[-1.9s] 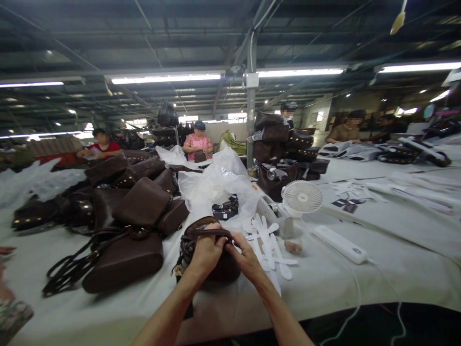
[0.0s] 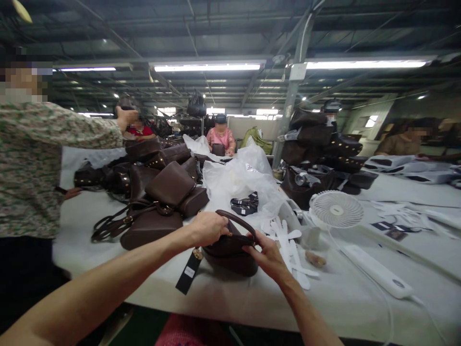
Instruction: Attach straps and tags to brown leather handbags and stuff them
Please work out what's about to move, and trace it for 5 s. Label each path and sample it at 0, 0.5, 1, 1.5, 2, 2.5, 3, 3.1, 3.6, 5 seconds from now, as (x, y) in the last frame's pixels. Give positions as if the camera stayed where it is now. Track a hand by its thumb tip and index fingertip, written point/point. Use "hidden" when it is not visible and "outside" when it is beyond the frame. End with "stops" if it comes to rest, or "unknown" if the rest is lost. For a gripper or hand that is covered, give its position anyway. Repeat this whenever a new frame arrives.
brown leather handbag: (229, 252) (238, 250) (245, 250) (250, 257) (244, 256) (251, 254) (256, 252) (255, 252) (258, 245) (259, 249)
left hand: (229, 229)/(222, 231) (243, 225)/(239, 231) (242, 230)/(235, 235) (231, 246)/(227, 245) (239, 262)/(238, 233) (251, 265)/(249, 236) (258, 268)/(255, 241) (258, 269)/(255, 242) (258, 264)/(252, 236) (252, 253)/(254, 235)
right hand: (246, 244)/(246, 239) (259, 247)/(258, 235) (261, 240)/(261, 240) (271, 235)/(272, 237) (259, 239)/(255, 240) (255, 237)/(252, 237) (259, 238)/(259, 241) (258, 240)/(258, 246) (260, 247)/(255, 251) (258, 235)/(258, 230)

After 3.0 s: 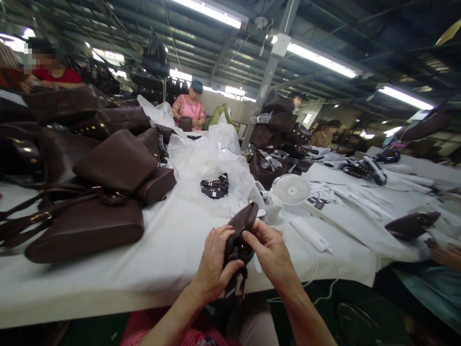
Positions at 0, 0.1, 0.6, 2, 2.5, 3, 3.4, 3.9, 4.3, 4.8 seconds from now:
brown leather handbag: (238, 246) (237, 246) (239, 237) (238, 240) (239, 239) (240, 239) (236, 247) (232, 246) (228, 244) (231, 250)
left hand: (238, 260)/(236, 233) (238, 261)/(236, 234) (237, 256)/(233, 228) (230, 243)/(233, 224) unknown
right hand: (244, 231)/(241, 233) (242, 234)/(241, 239) (242, 240)/(237, 245) (239, 227)/(238, 220) unknown

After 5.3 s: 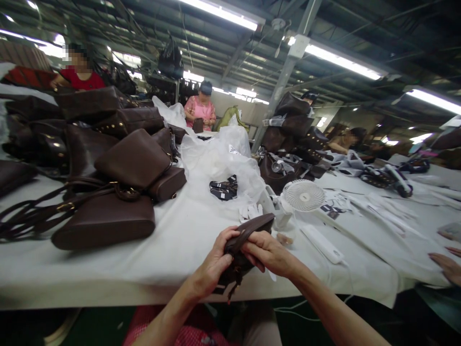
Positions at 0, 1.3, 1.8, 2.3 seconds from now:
brown leather handbag: (239, 254) (249, 250) (249, 252) (249, 255)
left hand: (232, 255)/(240, 235) (248, 253)/(245, 238) (240, 251)/(235, 218) (233, 241)/(237, 235)
right hand: (240, 243)/(245, 257) (234, 242)/(246, 258) (263, 239)/(264, 215) (268, 238)/(259, 219)

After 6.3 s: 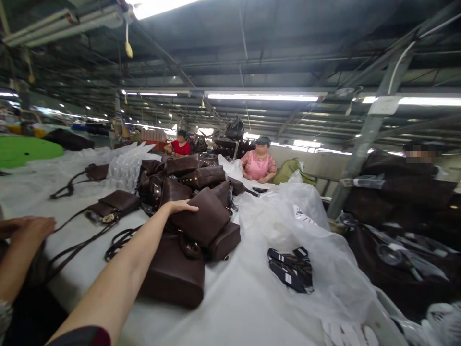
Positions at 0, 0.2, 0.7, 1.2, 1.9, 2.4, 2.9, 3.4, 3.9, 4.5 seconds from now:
brown leather handbag: (202, 216) (211, 233) (246, 294) outside outside (275, 341) outside outside outside outside
black hang tag: hidden hidden hidden hidden hidden hidden (303, 250) (376, 321) outside outside

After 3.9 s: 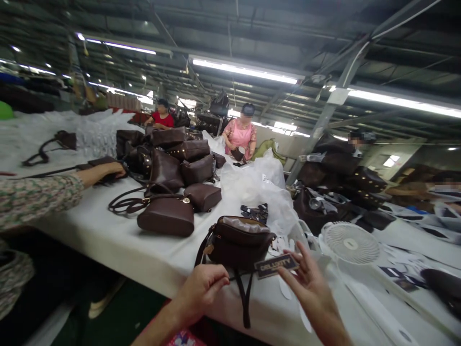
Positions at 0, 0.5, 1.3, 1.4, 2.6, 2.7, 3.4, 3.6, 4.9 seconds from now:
brown leather handbag: (240, 245) (240, 245) (236, 244) (236, 244) (231, 241) (228, 238) (229, 231) stops
black hang tag: (275, 265) (217, 263) (219, 229) (220, 229) (216, 234) (218, 234) (234, 237) (234, 237) (207, 241)
left hand: (230, 280)/(227, 294) (214, 257)/(214, 266) (216, 244)/(217, 239) (217, 245)/(216, 237) (212, 230)/(211, 234) (207, 232)/(207, 236) (203, 230)/(206, 234) (207, 229)/(206, 231) (201, 225)/(199, 224)
right hand: (284, 264)/(296, 241) (222, 269)/(219, 279) (221, 216)/(222, 220) (221, 216)/(222, 219) (215, 223)/(213, 222) (214, 226)/(209, 223) (209, 225)/(208, 231) (209, 225)/(209, 229) (211, 257)/(204, 253)

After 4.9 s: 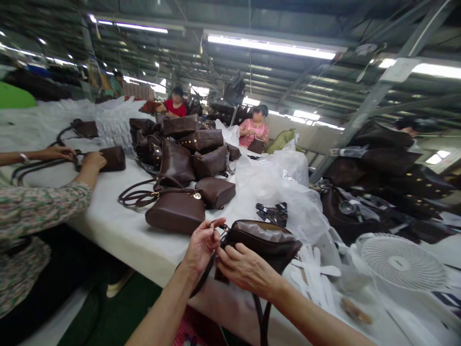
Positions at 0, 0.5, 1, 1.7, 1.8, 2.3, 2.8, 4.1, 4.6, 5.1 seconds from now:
brown leather handbag: (261, 250) (261, 250) (261, 250) (261, 250) (257, 262) (267, 264) (270, 263) (302, 279) outside (345, 301)
black hang tag: (225, 261) (221, 217) (208, 219) (205, 232) (204, 241) (217, 301) (217, 301) (262, 326) hidden hidden
left hand: (214, 231)/(212, 229) (215, 225)/(214, 218) (207, 221)/(208, 221) (209, 225)/(209, 224) (202, 229)/(201, 227) (174, 257)/(176, 252) (209, 242)/(210, 252) (264, 224)/(253, 227) (280, 256)/(262, 256) (253, 230)/(242, 233)
right hand: (225, 268)/(217, 261) (220, 217)/(220, 222) (215, 218)/(215, 222) (219, 234)/(215, 223) (232, 241)/(224, 219) (247, 245)/(235, 218) (269, 263)/(259, 250) (311, 322)/(304, 320) (361, 185)/(339, 188) outside

